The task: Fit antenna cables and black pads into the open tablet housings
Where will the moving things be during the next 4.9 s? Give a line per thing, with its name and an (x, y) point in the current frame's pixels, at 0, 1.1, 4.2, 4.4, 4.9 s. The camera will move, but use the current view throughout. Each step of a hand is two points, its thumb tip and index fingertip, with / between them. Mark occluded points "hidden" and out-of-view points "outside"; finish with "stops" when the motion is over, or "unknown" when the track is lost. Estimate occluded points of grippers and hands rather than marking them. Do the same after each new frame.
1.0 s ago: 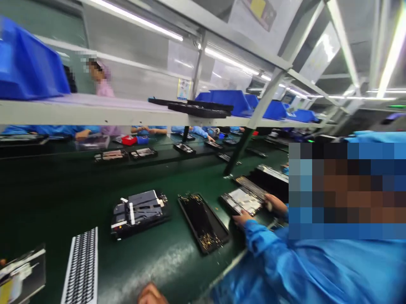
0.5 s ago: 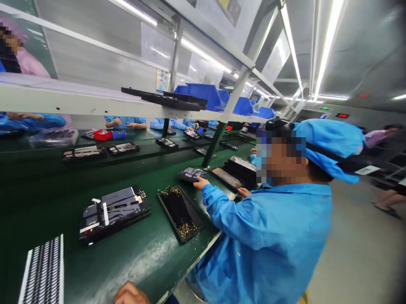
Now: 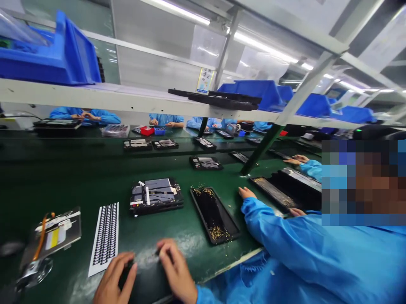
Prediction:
open tablet housing: (206, 163) (206, 163) (206, 163) (206, 163) (173, 164)
right hand: (164, 249)/(161, 253) (184, 210)/(184, 211) (225, 202)/(219, 199) (199, 164)/(195, 166) (186, 161)/(188, 161)

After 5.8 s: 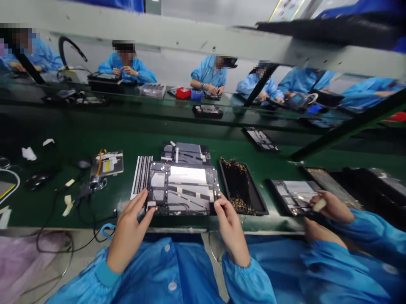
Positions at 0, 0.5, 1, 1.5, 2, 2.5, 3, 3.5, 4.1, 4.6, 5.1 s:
left hand: (153, 208)/(149, 190) (164, 221)/(167, 211) (169, 219)/(170, 213) (169, 218)/(171, 213) (170, 217)/(171, 212) (169, 218)/(174, 217) (173, 217)/(173, 216) (172, 217)/(174, 217) (158, 213)/(161, 209) (138, 198)/(143, 193) (139, 195)/(140, 185)
right hand: (217, 204)/(214, 206) (184, 221)/(180, 219) (177, 218)/(173, 217) (177, 218)/(173, 218) (177, 217)/(173, 217) (178, 219)/(174, 216) (181, 218)/(179, 215) (181, 219)/(178, 213) (174, 222)/(172, 215) (143, 194)/(145, 194) (149, 188)/(149, 190)

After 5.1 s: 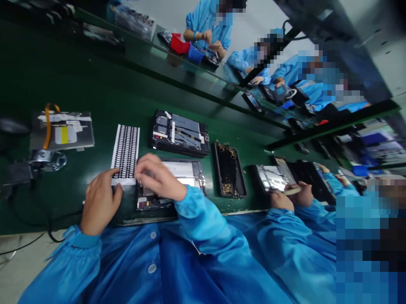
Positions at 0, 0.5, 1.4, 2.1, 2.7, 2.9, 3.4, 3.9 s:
left hand: (119, 183)/(119, 170) (194, 209)/(196, 208) (191, 204)/(193, 205) (192, 204)/(194, 205) (194, 203)/(195, 204) (194, 202)/(195, 204) (190, 208)/(196, 203) (190, 207)/(195, 204)
right hand: (137, 177)/(138, 179) (201, 208)/(197, 207) (197, 205)/(194, 204) (205, 206)/(202, 201) (201, 204)/(200, 202) (202, 204)/(200, 202) (202, 212)/(202, 201) (200, 212)/(200, 200)

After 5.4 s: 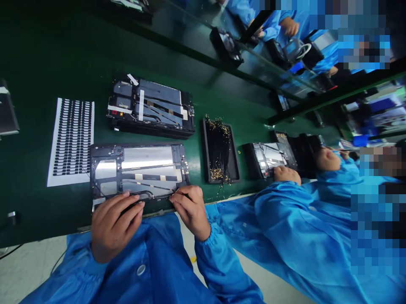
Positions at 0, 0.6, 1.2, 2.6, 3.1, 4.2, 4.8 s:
open tablet housing: (140, 174) (140, 174) (140, 174) (153, 110) (153, 107) (147, 99) (147, 99)
left hand: (138, 208)/(143, 205) (164, 206)/(171, 199) (165, 204)/(172, 199) (98, 115)/(87, 89) (80, 152)/(74, 126) (47, 190)/(67, 172) (55, 186)/(66, 167)
right hand: (174, 200)/(169, 198) (179, 206)/(179, 198) (179, 203)/(176, 197) (197, 126)/(193, 123) (193, 120)/(190, 121) (74, 179)/(81, 181) (70, 175)/(78, 174)

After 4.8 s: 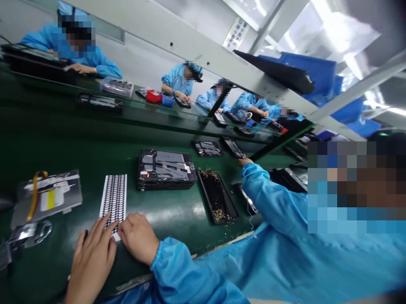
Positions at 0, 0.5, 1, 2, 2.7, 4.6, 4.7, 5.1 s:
open tablet housing: (207, 148) (207, 148) (207, 148) (207, 148) (207, 148) (173, 146) (174, 145) (179, 131)
left hand: (112, 239)/(117, 223) (159, 227)/(164, 210) (157, 186)/(149, 170) unknown
right hand: (118, 230)/(121, 228) (197, 182)/(200, 176) (191, 179)/(193, 171) (189, 182)/(192, 173) (192, 183)/(192, 175) (189, 143)/(191, 143) (187, 144)/(189, 144) (199, 131)/(198, 134)

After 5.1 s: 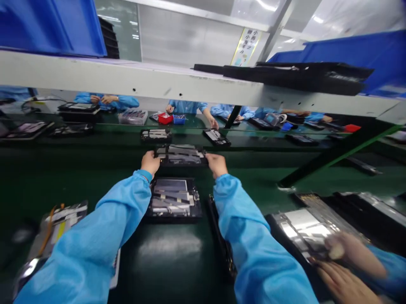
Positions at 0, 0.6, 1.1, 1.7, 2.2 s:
open tablet housing: (181, 155) (176, 292) (170, 270) stops
left hand: (162, 155)/(158, 151) outside (95, 296)/(109, 273) (103, 292)/(113, 271) outside
right hand: (203, 154)/(204, 156) outside/(215, 281) (111, 298)/(112, 296) (127, 286)/(127, 292) outside

